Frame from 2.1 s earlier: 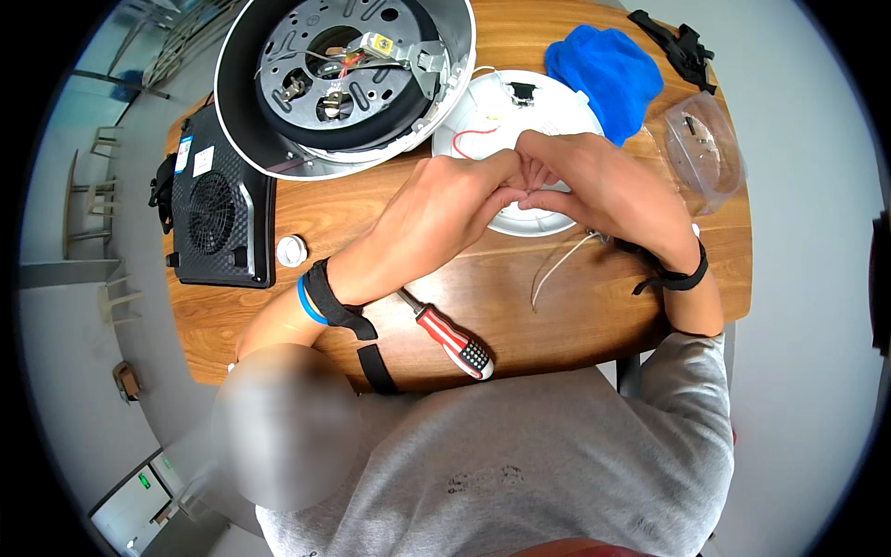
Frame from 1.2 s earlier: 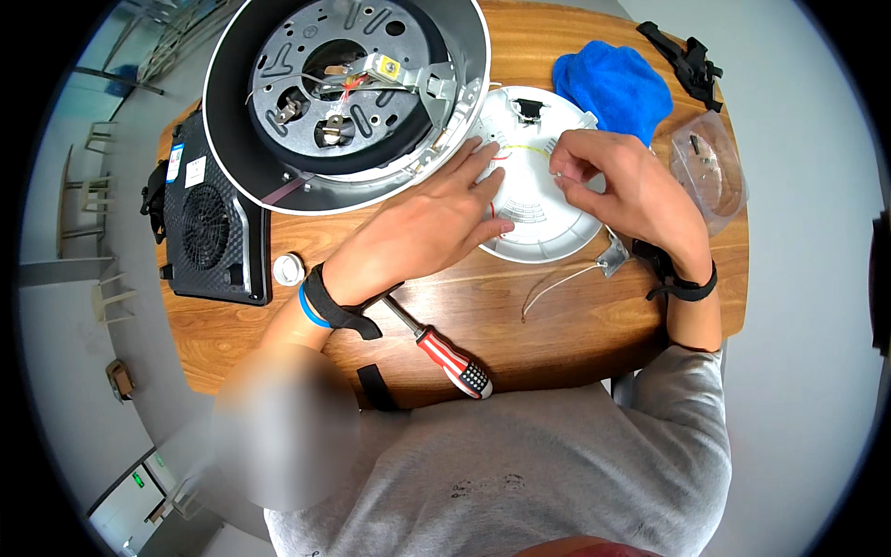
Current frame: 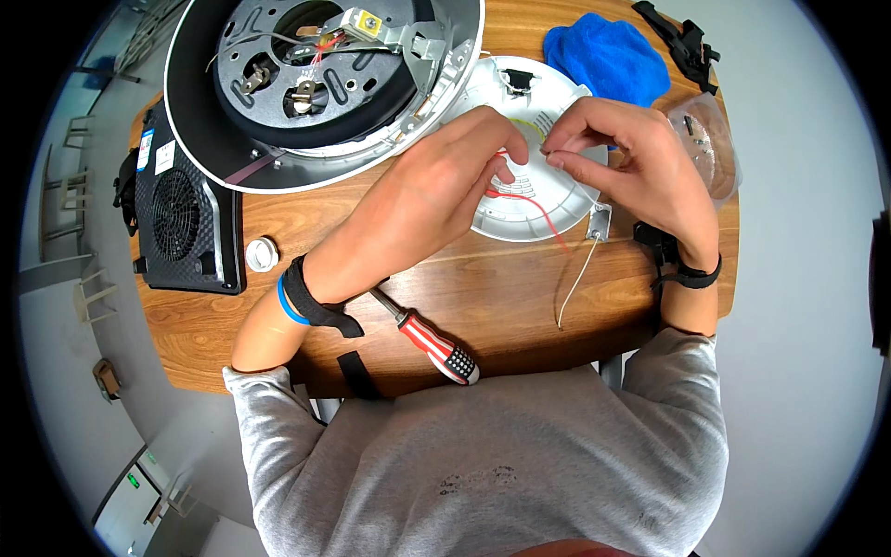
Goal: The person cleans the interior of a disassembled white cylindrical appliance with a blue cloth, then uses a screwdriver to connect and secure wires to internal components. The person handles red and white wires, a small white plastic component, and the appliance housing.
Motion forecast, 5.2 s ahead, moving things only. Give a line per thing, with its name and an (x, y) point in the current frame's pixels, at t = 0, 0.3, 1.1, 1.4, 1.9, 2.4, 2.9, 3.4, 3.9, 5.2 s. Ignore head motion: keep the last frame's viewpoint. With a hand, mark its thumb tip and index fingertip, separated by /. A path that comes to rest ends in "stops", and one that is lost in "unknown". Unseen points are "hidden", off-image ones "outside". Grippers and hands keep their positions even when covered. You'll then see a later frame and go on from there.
red and white handled screwdriver: (429, 341) (429, 341) (429, 341) (429, 341) (429, 341) (429, 341) (429, 341) (429, 341) (429, 341) (475, 289)
loose red wire: (530, 202) (519, 212) (502, 218) (499, 223) (478, 163) (502, 181) (481, 207) hidden hidden hidden
metal bracket with white wires: (599, 221) (596, 217) (594, 219) (596, 223) (594, 229) (591, 227) (577, 267) (536, 264) (540, 262) (566, 250)
left hand: (498, 164)/(512, 156) (487, 163)/(499, 162) (482, 173)/(500, 173) (491, 186)/(504, 177) (452, 214)/(478, 177) (423, 229)/(480, 174) (448, 227)/(482, 176) (461, 231)/(471, 204) (460, 236)/(464, 219) (446, 222)/(447, 205)
right hand: (557, 163)/(557, 146) (546, 164)/(553, 138) (546, 167)/(539, 143) (541, 181)/(533, 163) (550, 183)/(549, 173) (557, 185)/(555, 175) (519, 217)/(511, 204) (495, 239)/(483, 214) (490, 241)/(501, 206) (501, 331)/(489, 312)

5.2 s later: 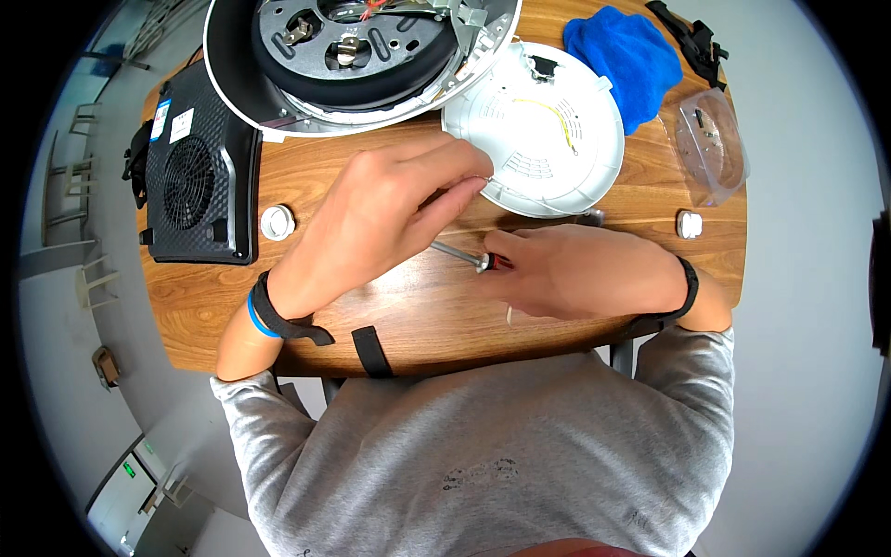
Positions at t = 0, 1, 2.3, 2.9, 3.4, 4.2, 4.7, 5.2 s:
red and white handled screwdriver: (496, 262) (617, 171) (610, 164) (598, 169) (594, 169) (599, 145) (595, 95) (488, 47)
loose red wire: hidden (458, 201) (459, 201) hidden hidden (416, 130) (384, 130) (373, 167)
metal bracket with white wires: (590, 219) (515, 225) (515, 224) (515, 223) (486, 207) (433, 160) (413, 148) (406, 165)
left hand: (473, 188)/(475, 171) (456, 169)/(457, 143) (462, 163)/(466, 140) (464, 165)/(470, 142) (457, 181)/(460, 155) (346, 86)/(349, 28) (337, 78)/(341, 47) (336, 81)/(336, 48)
right hand: (520, 306)/(509, 286) (610, 196)/(598, 152) (600, 194)/(590, 152) (588, 191)/(578, 155) (589, 184)/(575, 155) (595, 167)/(579, 126) (591, 130)/(581, 83) (537, 76)/(521, 40)

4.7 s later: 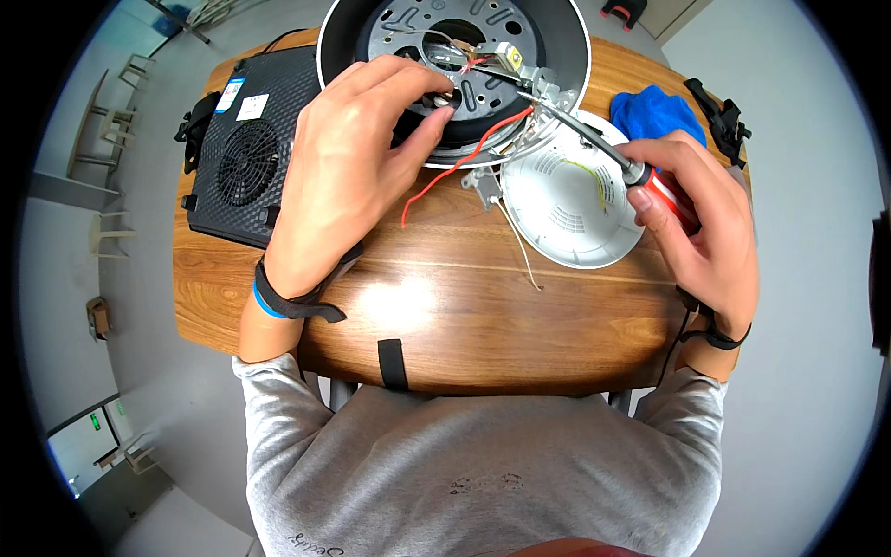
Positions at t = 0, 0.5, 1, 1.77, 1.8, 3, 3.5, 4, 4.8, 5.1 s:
red and white handled screwdriver: (640, 174) (592, 132) (577, 118) (568, 110) (567, 110) (615, 204) (573, 192) (580, 184) stops
white cylindrical appliance housing: (455, 60) (455, 60) (449, 61) (452, 60) (451, 60) (461, 57) (461, 57) (455, 46) (468, 47) (447, 49)
loose red wire: (458, 164) (441, 194) (439, 197) (448, 204) (448, 204) (469, 243) stops
metal bracket with white wires: (483, 185) (475, 199) (475, 201) (476, 203) (475, 203) (462, 200) (455, 199) (435, 216) (417, 200) (416, 206)
left hand: (429, 109)/(440, 84) (428, 112)/(436, 84) (433, 111)/(435, 95) (439, 115)/(442, 92) (439, 115)/(442, 92) (441, 114)/(458, 96) (408, 102)/(414, 86) (407, 112)/(408, 103) (402, 126)/(393, 120) (393, 131)/(387, 125)
right hand: (626, 196)/(625, 157) (593, 146)/(586, 115) (583, 132)/(572, 99) (593, 125)/(579, 96) (592, 125)/(579, 97) (614, 218)/(609, 192) (577, 196)/(566, 178) (572, 47)/(568, 29) (552, 81)/(564, 14) (548, 88)/(556, 19)

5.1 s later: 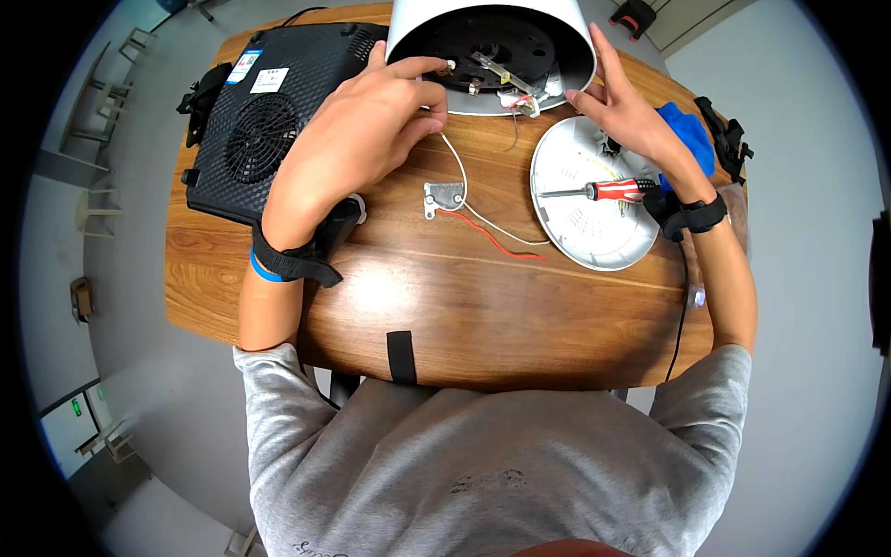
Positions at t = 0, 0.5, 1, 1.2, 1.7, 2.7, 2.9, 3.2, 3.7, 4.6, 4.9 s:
red and white handled screwdriver: (603, 191) (600, 192) (593, 193) (594, 191) (598, 188) (585, 189) (585, 174) (566, 172) (648, 185) stops
metal bracket with white wires: (444, 198) (443, 198) (447, 197) (446, 196) (450, 194) (452, 199) (453, 199) (461, 203) (457, 191) (467, 192) (473, 200)
left hand: (428, 120)/(422, 112) (422, 113)/(419, 105) (445, 137)/(442, 129) (441, 143)/(440, 133) (458, 155)/(463, 145) (466, 164)/(466, 150) (473, 165)/(473, 154) (477, 174)/(482, 163) (485, 188)/(493, 181) (504, 192)/(512, 181) (509, 206)/(511, 195)
right hand: (573, 95)/(588, 29) (604, 201)/(603, 179) (598, 202)/(591, 183) (598, 205)/(590, 179) (603, 215)/(594, 181) (599, 190)/(578, 178) (600, 182)/(579, 162) (588, 187)/(561, 155) (541, 192)/(540, 170) (526, 200)/(535, 189) (528, 208)/(537, 202)

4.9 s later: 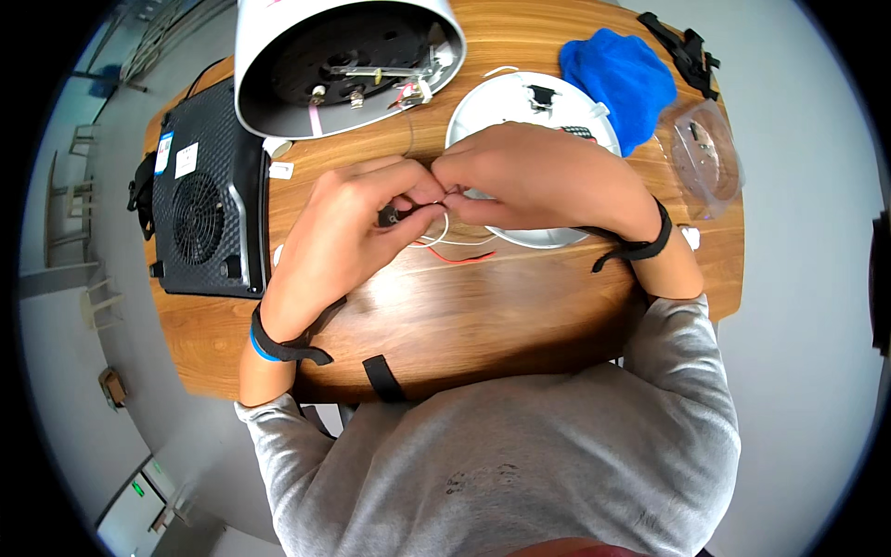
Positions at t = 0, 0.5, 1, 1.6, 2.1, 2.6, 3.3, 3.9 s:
metal bracket with white wires: (393, 216) (394, 221) (395, 216) (430, 238) (422, 240) (414, 237) (402, 238) (403, 239)
left hand: (432, 211)/(431, 198) (441, 214)/(438, 204) (438, 200)/(446, 189) (437, 209)/(455, 191) (428, 207)/(450, 189) (424, 200)/(443, 180) stops
right hand: (457, 204)/(467, 192) (463, 207)/(475, 200) (512, 185)/(520, 175) (675, 139)/(678, 131) (673, 157)/(672, 138) (683, 145)/(676, 127) (681, 140)/(680, 128) (682, 159)/(683, 146)

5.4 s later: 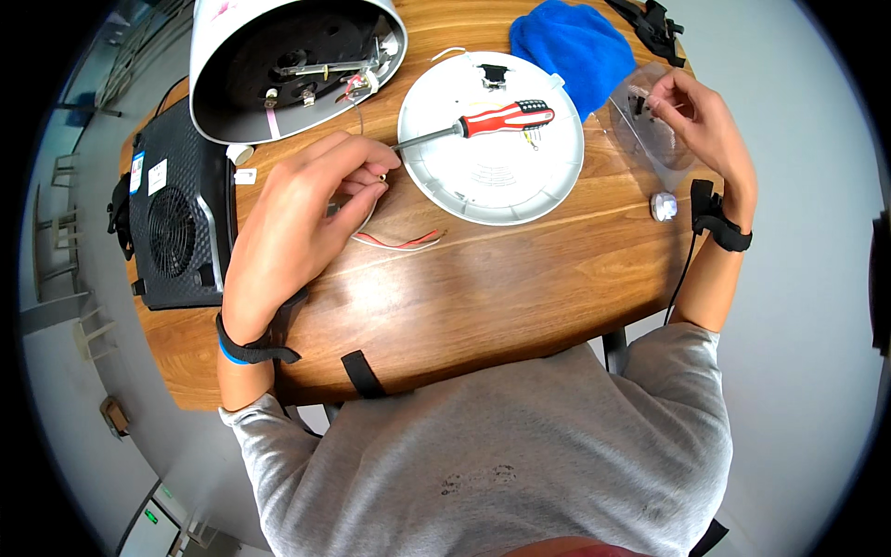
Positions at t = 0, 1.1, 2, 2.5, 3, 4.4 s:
metal bracket with white wires: (355, 231) (354, 236) (361, 224) (348, 221) (346, 221) (348, 209)
left hand: (374, 191)/(386, 162) (380, 176)/(391, 149) (380, 154)/(341, 149) (372, 148)/(329, 143) (370, 146)/(328, 146) (377, 156)/(358, 138)
right hand: (651, 109)/(650, 103) (658, 121)/(661, 114) (399, 123)/(388, 107) (394, 142)/(394, 120) (395, 143)/(392, 124) (403, 147)/(392, 130)

